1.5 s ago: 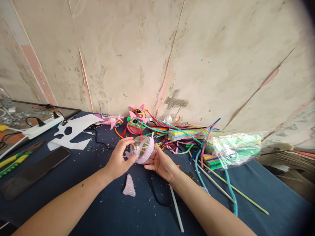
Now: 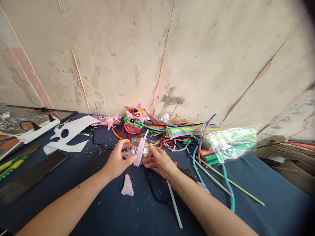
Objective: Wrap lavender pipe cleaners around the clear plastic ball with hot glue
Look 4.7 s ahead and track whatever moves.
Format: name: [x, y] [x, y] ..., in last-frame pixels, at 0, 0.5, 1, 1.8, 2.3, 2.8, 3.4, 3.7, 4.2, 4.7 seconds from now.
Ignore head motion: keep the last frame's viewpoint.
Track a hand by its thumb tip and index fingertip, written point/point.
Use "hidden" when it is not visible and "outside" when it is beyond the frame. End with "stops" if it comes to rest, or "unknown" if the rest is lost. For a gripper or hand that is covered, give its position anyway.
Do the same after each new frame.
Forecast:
clear plastic ball with lavender wrap: [139, 152] [138, 151] [136, 152] [135, 149] [134, 149] [131, 146] [134, 147] [133, 149] [135, 152] [134, 154]
left hand: [134, 155]/[131, 144] [134, 149]/[130, 143] [131, 147]/[127, 144] [133, 155]/[128, 138] [133, 159]/[129, 137] [132, 157]/[127, 134] [136, 160]/[130, 136] [137, 161]/[131, 138] [135, 156]/[132, 138] [138, 159]/[133, 140]
right hand: [148, 142]/[146, 151] [144, 146]/[143, 150] [140, 152]/[143, 148] [143, 160]/[143, 140] [143, 160]/[142, 139] [142, 159]/[143, 140] [139, 160]/[144, 142] [140, 158]/[144, 144] [141, 155]/[146, 148] [141, 155]/[147, 150]

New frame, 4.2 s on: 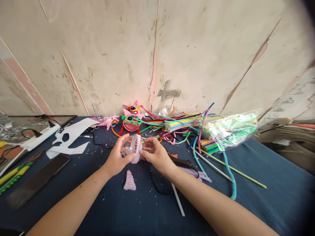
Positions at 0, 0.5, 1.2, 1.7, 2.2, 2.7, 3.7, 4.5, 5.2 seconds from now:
clear plastic ball with lavender wrap: [133, 149] [133, 151] [132, 150] [132, 149] [130, 147] [127, 146] [123, 143] [126, 145] [127, 146]
black hot glue gun: [180, 163] [180, 163] [180, 163] [180, 163] [180, 163] [180, 163] [177, 146] [159, 158] [160, 160]
left hand: [134, 153]/[130, 136] [136, 156]/[131, 138] [137, 160]/[132, 139] [136, 159]/[131, 139] [134, 159]/[128, 136] [130, 156]/[121, 135] [127, 154]/[117, 132] [131, 158]/[122, 134] [131, 160]/[123, 135]
right hand: [139, 151]/[144, 144] [139, 152]/[145, 146] [140, 153]/[144, 147] [139, 151]/[144, 147] [145, 142]/[150, 145] [167, 133]/[167, 142] [175, 152]/[172, 151] [156, 163]/[159, 164] [157, 168]/[159, 165]

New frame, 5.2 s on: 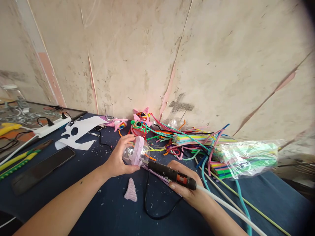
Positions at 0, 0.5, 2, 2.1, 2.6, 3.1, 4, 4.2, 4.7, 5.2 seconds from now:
black hot glue gun: [171, 174] [171, 177] [173, 174] [173, 175] [173, 174] [174, 173] [176, 174] [174, 174] [176, 174] [180, 168]
right hand: [168, 182]/[168, 178] [168, 185]/[168, 179] [170, 184]/[170, 176] [170, 186]/[170, 177] [169, 183]/[169, 176] [170, 181]/[170, 175] [171, 183]/[172, 177] [171, 184]/[171, 178] [173, 183]/[171, 178] [173, 171]/[176, 171]

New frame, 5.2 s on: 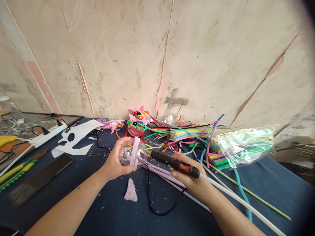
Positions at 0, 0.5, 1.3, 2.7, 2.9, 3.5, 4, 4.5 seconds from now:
black hot glue gun: [174, 164] [173, 155] [179, 179] stops
left hand: [136, 167]/[130, 140] [132, 158]/[125, 137] [136, 162]/[129, 140] [140, 163]/[130, 141] [141, 164]/[131, 141] [137, 161]/[129, 142] stops
right hand: [169, 168]/[171, 167] [179, 162]/[175, 156] [139, 162]/[143, 165] [142, 162]/[145, 166] [142, 162]/[145, 166] [140, 164]/[144, 169] [144, 165]/[138, 163] [143, 166]/[137, 164]

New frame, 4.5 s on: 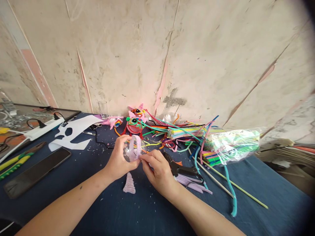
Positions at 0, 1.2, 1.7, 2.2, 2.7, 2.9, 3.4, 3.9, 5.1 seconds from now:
clear plastic ball with lavender wrap: [134, 149] [135, 150] [135, 151] [135, 151] [125, 139] [121, 136] [125, 139] [123, 140] [133, 161]
single lavender pipe cleaner: hidden hidden hidden hidden hidden hidden [166, 137] [182, 119] [156, 126]
left hand: [137, 158]/[132, 139] [138, 160]/[134, 140] [138, 160]/[134, 140] [138, 154]/[132, 140] [124, 135]/[119, 130] [119, 132]/[114, 127] [123, 136]/[119, 130] [120, 134]/[121, 131] [124, 158]/[136, 142]
right hand: [144, 160]/[138, 158] [145, 158]/[140, 161] [144, 158]/[140, 161] [154, 153]/[149, 154] [159, 146]/[159, 149] [154, 162]/[153, 163] [166, 138]/[164, 141] [181, 106]/[181, 111] [144, 140]/[143, 146]

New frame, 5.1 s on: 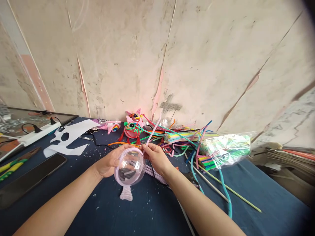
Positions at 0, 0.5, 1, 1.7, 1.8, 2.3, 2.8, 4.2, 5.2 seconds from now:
clear plastic ball with lavender wrap: [130, 167] [132, 180] [133, 166] [132, 162] stops
single lavender pipe cleaner: [153, 131] [154, 137] [161, 137] [152, 141] [153, 140] [154, 138] [160, 131] [145, 140] [145, 140]
left hand: [121, 163]/[134, 147] [124, 175]/[141, 159] [135, 172]/[137, 150] [134, 166]/[134, 148] [134, 166]/[134, 148] [134, 166]/[134, 148] [134, 166]/[134, 149] [134, 164]/[134, 148] [132, 161]/[132, 147]
right hand: [141, 145]/[140, 151] [140, 151]/[140, 154] [159, 136]/[157, 142] [144, 146]/[144, 154] [144, 146]/[145, 153] [143, 147]/[143, 154] [142, 148]/[143, 154] [136, 156]/[139, 154] [137, 158]/[131, 158]

